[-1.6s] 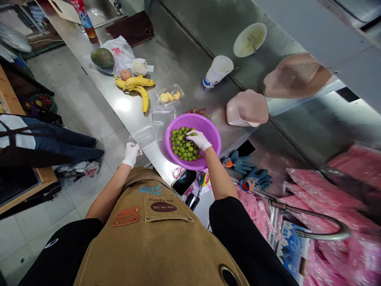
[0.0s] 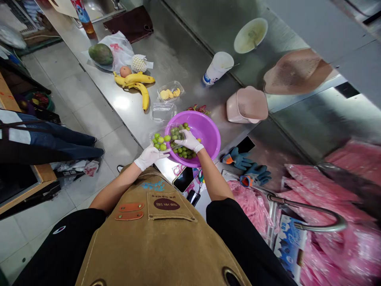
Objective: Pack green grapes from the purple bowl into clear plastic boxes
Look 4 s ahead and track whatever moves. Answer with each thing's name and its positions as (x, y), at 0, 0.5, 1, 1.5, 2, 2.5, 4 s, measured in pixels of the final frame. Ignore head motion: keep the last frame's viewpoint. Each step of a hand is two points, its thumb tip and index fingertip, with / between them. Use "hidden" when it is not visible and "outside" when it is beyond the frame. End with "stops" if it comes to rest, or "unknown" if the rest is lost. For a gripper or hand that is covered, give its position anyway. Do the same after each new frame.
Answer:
clear plastic box: (167, 140) (165, 141) (163, 142) (158, 141) (154, 142) (152, 142) (147, 146)
left hand: (160, 152)/(162, 139) (158, 153)/(160, 138) (160, 154)/(161, 138) (149, 154)/(150, 139) (146, 154)/(148, 141) (145, 154)/(145, 139) (133, 140)/(137, 146)
right hand: (174, 141)/(178, 133) (179, 139)/(179, 136) (169, 139)/(160, 137) (180, 142)/(183, 132) (189, 136)/(187, 133) (166, 132)/(162, 125) (176, 129)/(176, 129)

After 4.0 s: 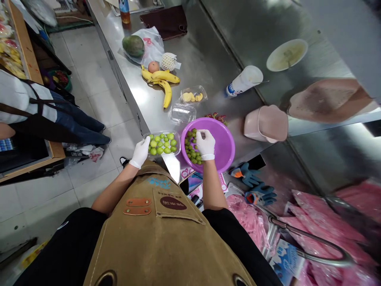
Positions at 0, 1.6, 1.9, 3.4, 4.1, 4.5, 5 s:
clear plastic box: (163, 144) (116, 136) (24, 167) hidden hidden hidden hidden
clear plastic box: (183, 114) (183, 114) (183, 114) (183, 114) (176, 118) (173, 120) (163, 132)
handful of green grapes: hidden hidden hidden hidden hidden (189, 133) (198, 133)
left hand: (150, 135)/(151, 142) (94, 140)/(100, 140) (10, 185)/(15, 181) (115, 141)/(110, 145) unknown
right hand: (194, 132)/(193, 132) (188, 125)/(188, 123) (127, 120)/(131, 119) (202, 144)/(204, 141) (186, 137)/(196, 128) (185, 134)/(191, 129) (195, 135)/(194, 131)

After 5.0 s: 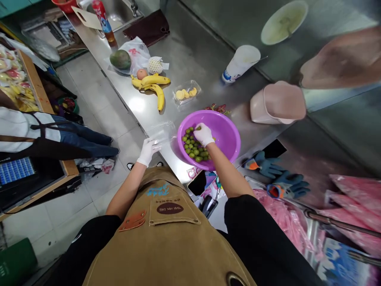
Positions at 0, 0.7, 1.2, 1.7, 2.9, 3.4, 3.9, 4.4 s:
clear plastic box: (161, 135) (167, 140) (169, 138) (168, 139) (159, 134) stops
handful of green grapes: (198, 130) (157, 139) (159, 139) (159, 140) (151, 138) stops
left hand: (156, 140)/(153, 139) (152, 139)/(158, 141) (155, 139)/(160, 142) (157, 140)/(161, 141) (149, 138)/(151, 137) stops
right hand: (195, 132)/(194, 128) (197, 132)/(199, 128) (187, 153)/(192, 140) (192, 142)/(191, 138) (181, 139)/(181, 134) (182, 141)/(180, 138) (179, 126)/(180, 125) (174, 123)/(172, 120)

